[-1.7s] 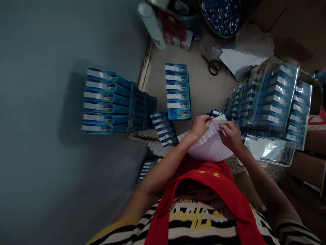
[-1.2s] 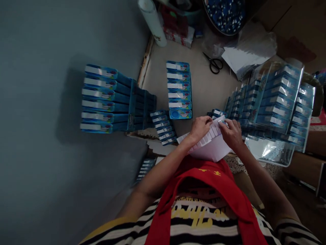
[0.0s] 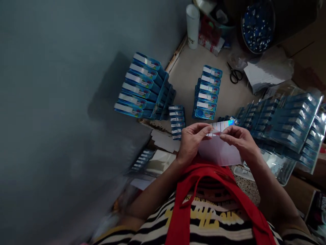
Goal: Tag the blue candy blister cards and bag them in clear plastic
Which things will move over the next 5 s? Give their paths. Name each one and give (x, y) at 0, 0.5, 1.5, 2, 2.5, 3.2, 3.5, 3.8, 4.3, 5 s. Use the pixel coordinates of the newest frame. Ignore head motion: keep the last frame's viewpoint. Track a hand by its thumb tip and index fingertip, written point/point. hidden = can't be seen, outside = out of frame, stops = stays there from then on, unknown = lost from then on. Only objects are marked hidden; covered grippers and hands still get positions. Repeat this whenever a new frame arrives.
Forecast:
white sticker backing sheet: (219, 146) (219, 146) (219, 146) (219, 146) (219, 146) (224, 140) (238, 143) (238, 143) (232, 142) (222, 145)
blue candy pack: (208, 93) (208, 93) (208, 93) (204, 94) (175, 122) stops
silver sticker strip: (216, 133) (195, 115) (200, 113) (196, 118) (173, 141) (177, 138) stops
left hand: (213, 126)/(211, 127) (193, 109)/(192, 110) (196, 110)/(191, 107) unknown
right hand: (219, 134)/(223, 136) (206, 113)/(209, 119) (208, 110)/(215, 109) (209, 99)/(214, 88) unknown

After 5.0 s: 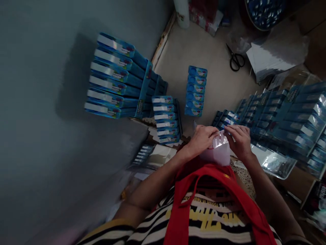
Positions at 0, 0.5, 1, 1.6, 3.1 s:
white sticker backing sheet: (217, 148) (218, 146) (220, 146) (216, 151) (194, 139)
left hand: (219, 133)/(220, 135) (217, 128)/(218, 130) (218, 128)/(219, 130) (218, 138)/(219, 143) (169, 94)/(193, 104)
right hand: (225, 133)/(224, 127) (224, 132)/(218, 127) (224, 130)/(222, 125) (224, 142)/(219, 135) (206, 103)/(210, 106)

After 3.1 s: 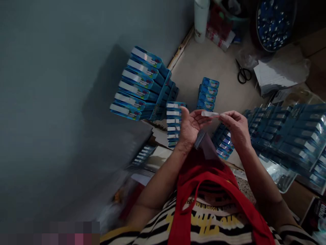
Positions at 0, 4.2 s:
silver sticker strip: (210, 114) (209, 84)
left hand: (189, 104)/(205, 113) (153, 135)/(149, 121)
right hand: (220, 115)/(222, 116) (222, 133)/(217, 123)

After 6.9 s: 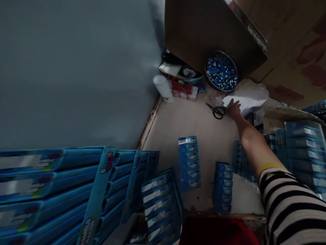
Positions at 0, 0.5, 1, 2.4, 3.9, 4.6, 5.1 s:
holographic sticker sheet: (240, 103) (241, 115) outside outside outside outside (259, 241)
right hand: (227, 107)/(234, 99) (227, 131)/(222, 120) unknown

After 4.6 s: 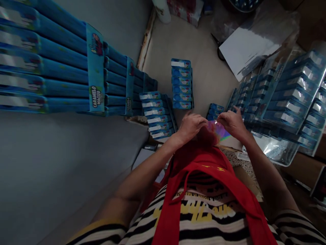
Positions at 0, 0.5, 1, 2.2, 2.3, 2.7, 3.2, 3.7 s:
holographic sticker sheet: (213, 132) (218, 134) (216, 133) (215, 133) (214, 134) (209, 130) (209, 123) (207, 122)
left hand: (207, 123)/(209, 124) (204, 122)/(206, 122) (204, 122)/(204, 125) (198, 124)/(197, 124) (195, 123)/(193, 124) (183, 119)/(182, 120) (184, 113)/(184, 117) (181, 114)/(181, 118)
right hand: (218, 119)/(216, 123) (213, 119)/(212, 122) (210, 121)/(207, 119) (206, 123)/(205, 127) (204, 124)/(202, 128) (196, 117)/(194, 120) (192, 114)/(187, 110) (191, 126)/(182, 119)

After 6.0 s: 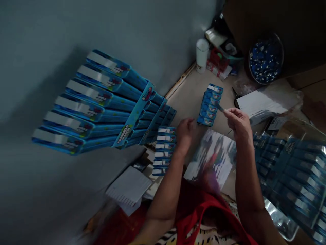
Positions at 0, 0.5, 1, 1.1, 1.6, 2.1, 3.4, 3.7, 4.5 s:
silver sticker strip: (220, 108) (213, 98) (208, 95) (209, 95) (209, 95) stops
silver sticker strip: hidden hidden hidden hidden (215, 109) (219, 104) (210, 101) stops
right hand: (224, 110)/(228, 114) (216, 98)/(219, 105) (214, 93)/(215, 98) (214, 93)/(215, 98) (214, 95)/(221, 98) (225, 82)/(225, 93) (221, 113)/(226, 115) (219, 136)/(217, 134) (203, 149)/(202, 141)

